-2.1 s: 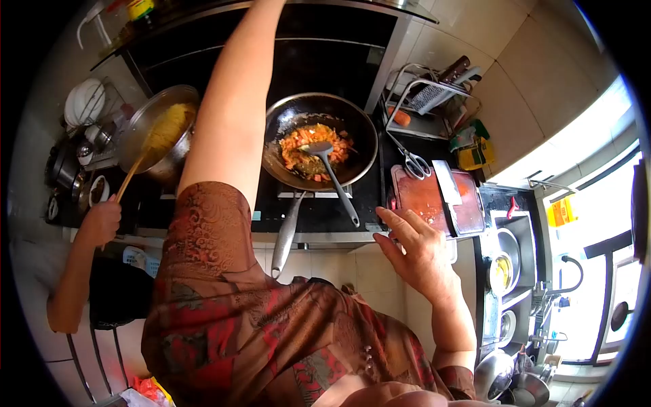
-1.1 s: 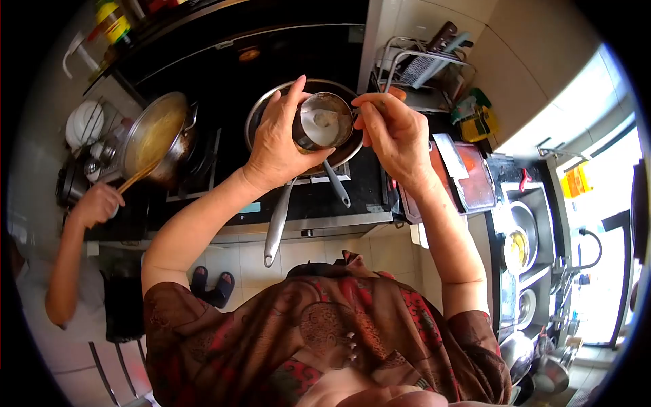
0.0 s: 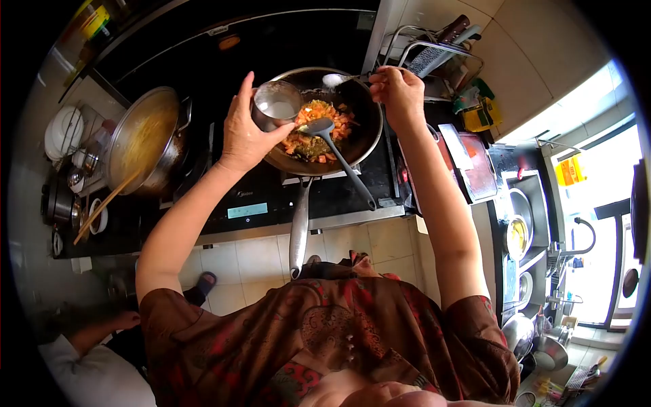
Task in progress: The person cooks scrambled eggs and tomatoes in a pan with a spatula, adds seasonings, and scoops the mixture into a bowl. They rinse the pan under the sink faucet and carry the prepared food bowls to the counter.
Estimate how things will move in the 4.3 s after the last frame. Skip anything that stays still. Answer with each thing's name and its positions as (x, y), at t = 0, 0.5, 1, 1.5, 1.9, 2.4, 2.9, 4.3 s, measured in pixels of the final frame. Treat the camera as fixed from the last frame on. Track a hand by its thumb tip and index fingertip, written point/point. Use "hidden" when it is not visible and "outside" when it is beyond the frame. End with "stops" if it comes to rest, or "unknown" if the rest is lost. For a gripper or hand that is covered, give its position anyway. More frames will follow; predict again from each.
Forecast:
small steel salt cup: (277, 105) (247, 115) (245, 118) (281, 117) (304, 126) (295, 120) (275, 118) hidden
small metal seasoning spoon: (348, 77) (345, 68) (354, 71) (337, 82) (330, 115) (325, 109) (366, 72) hidden
gray spatula: (340, 158) (340, 158) (340, 158) (340, 158) (340, 158) (340, 158) (340, 158) (384, 128)
left hand: (289, 125)/(254, 72) (262, 133)/(221, 87) (259, 136)/(218, 91) (293, 139)/(258, 83) (306, 148)/(287, 87) (303, 142)/(271, 86) (288, 137)/(249, 87) outside
right hand: (391, 68)/(381, 69) (380, 64)/(372, 65) (387, 66)/(380, 66) (385, 70)/(373, 71) (343, 102)/(333, 109) (366, 91)/(355, 93) (403, 68)/(394, 67) (425, 152)/(411, 139)

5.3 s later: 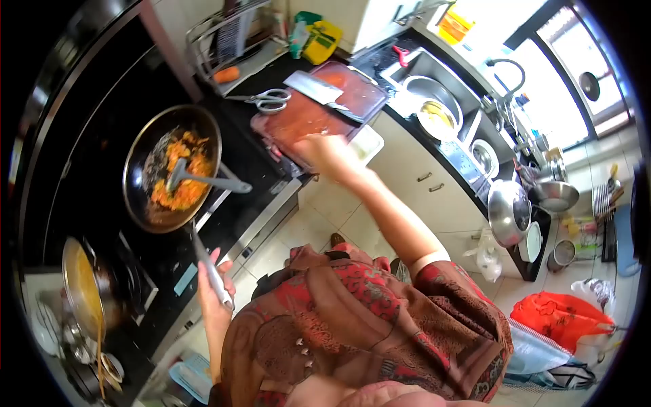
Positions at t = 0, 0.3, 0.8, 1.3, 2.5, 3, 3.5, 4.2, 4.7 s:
gray spatula: (205, 180) (205, 180) (205, 180) (192, 178) (172, 164) (159, 157) (173, 185) (155, 159) (196, 164)
small steel bowl: (437, 119) (437, 119) (350, 99) (134, 207) (114, 213) (122, 215) (136, 198) (125, 196) (115, 197)
left hand: (198, 263)/(217, 251) (162, 283)/(160, 276) (278, 182)/(272, 173) (123, 228)/(122, 224) (113, 239)/(115, 234) (120, 236)/(126, 231) (124, 214)/(125, 215) (113, 205)/(110, 205) (104, 215)/(111, 221)
right hand: (309, 152)/(311, 152) (445, 136)/(439, 139) (387, 107)/(381, 104) (221, 194)/(207, 167) (200, 160)/(195, 158) (203, 159)/(191, 146) (222, 173)/(198, 170) (220, 169)/(187, 159) (235, 174)/(223, 168)

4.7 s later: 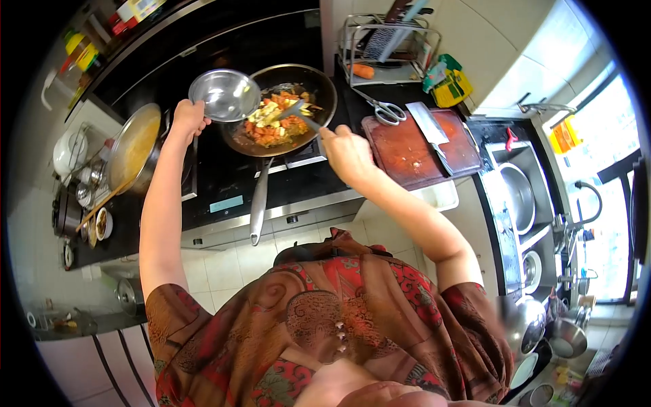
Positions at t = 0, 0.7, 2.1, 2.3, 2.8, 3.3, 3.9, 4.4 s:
gray spatula: (306, 119) (319, 126) (270, 127) (286, 110) (309, 93) (262, 94) (264, 109) (270, 112)
small steel bowl: (225, 96) (455, 139) (451, 133) stops
left hand: (203, 103)/(205, 113) (443, 155)/(421, 150) (238, 199)/(250, 206) (231, 199)/(245, 205) (231, 199)/(247, 203) (233, 200)/(249, 203) (231, 199)/(240, 209) (231, 199)/(240, 208)
right hand: (333, 146)/(327, 135) (465, 157)/(462, 159) (303, 131)/(306, 132) (314, 113)/(318, 115) (334, 93)/(341, 98) (289, 100)/(293, 100) (292, 107)/(297, 107) (296, 109)/(299, 109)

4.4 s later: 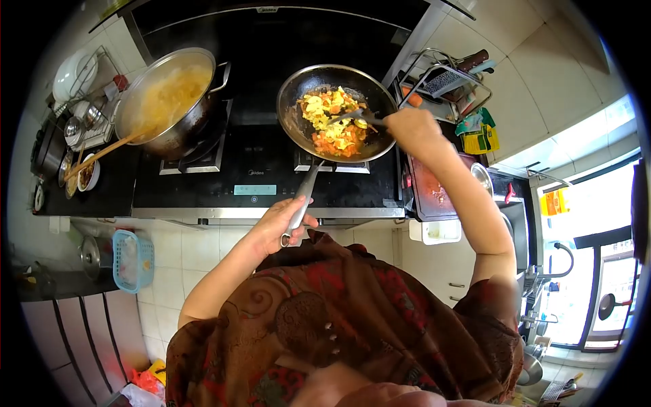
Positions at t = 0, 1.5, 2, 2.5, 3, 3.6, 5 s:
gray spatula: (364, 118) (397, 120) (364, 93) (376, 136) (372, 114) (347, 119) (365, 139)
left hand: (303, 195)/(306, 207) (290, 193)/(299, 204) (281, 196)/(295, 203) (284, 197)/(297, 206) (281, 197)/(295, 205) (277, 200)/(290, 203) (288, 201)/(296, 219)
right hand: (395, 129)/(395, 129) (423, 135)/(429, 138) (383, 108)/(382, 107) (418, 145)/(417, 146) (406, 126)/(407, 123) (390, 132)/(391, 129) (382, 158)/(382, 158)

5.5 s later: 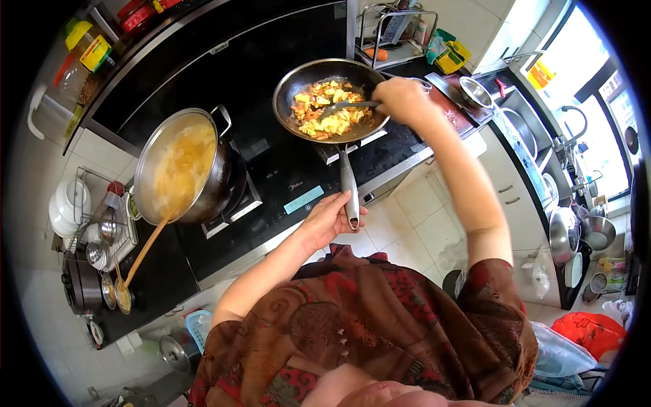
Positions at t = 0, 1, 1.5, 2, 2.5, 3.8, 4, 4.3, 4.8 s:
gray spatula: (351, 105) (352, 78) (339, 127) (372, 122) stops
left hand: (346, 191)/(358, 197) (320, 193)/(327, 204) (320, 191)/(333, 196) (303, 187)/(324, 196) (373, 213)/(378, 219) (386, 219)/(388, 225) (385, 220)/(386, 226) (387, 218)/(389, 225) (409, 196)/(410, 190)
right hand: (385, 105)/(386, 102) (374, 86)/(374, 83) (376, 125)/(376, 127) (422, 136)/(424, 143) (366, 202)/(374, 195) (365, 197)/(372, 196) unknown

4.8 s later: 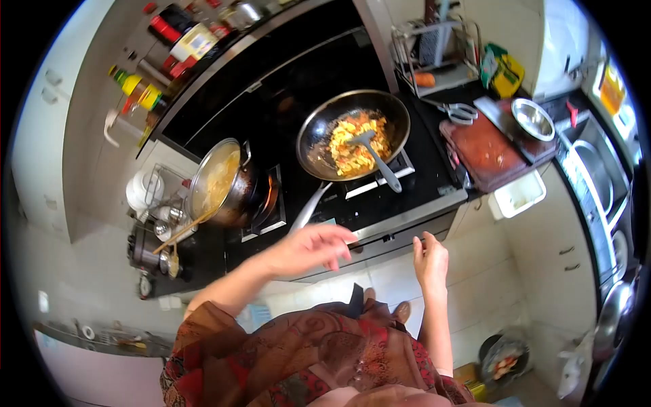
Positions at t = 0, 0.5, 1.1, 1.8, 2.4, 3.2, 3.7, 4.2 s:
large soy sauce bottle with red cap: (185, 34) (185, 34) (183, 47) (175, 165) (207, 228) (222, 260) (214, 254) (224, 217)
left hand: (340, 247)/(354, 241) (181, 52)/(163, 55) (144, 20)/(149, 26) (130, 162)/(143, 151) (185, 235)/(188, 220) (215, 267)/(210, 256) (213, 268)/(204, 257) (199, 190)/(207, 203)
right hand: (414, 240)/(422, 237) (332, 211)/(331, 192) (323, 247)/(325, 230) (125, 109)/(103, 97) (212, 161)/(162, 160) (227, 219)/(205, 203) (223, 226)/(217, 195) (316, 151)/(338, 136)

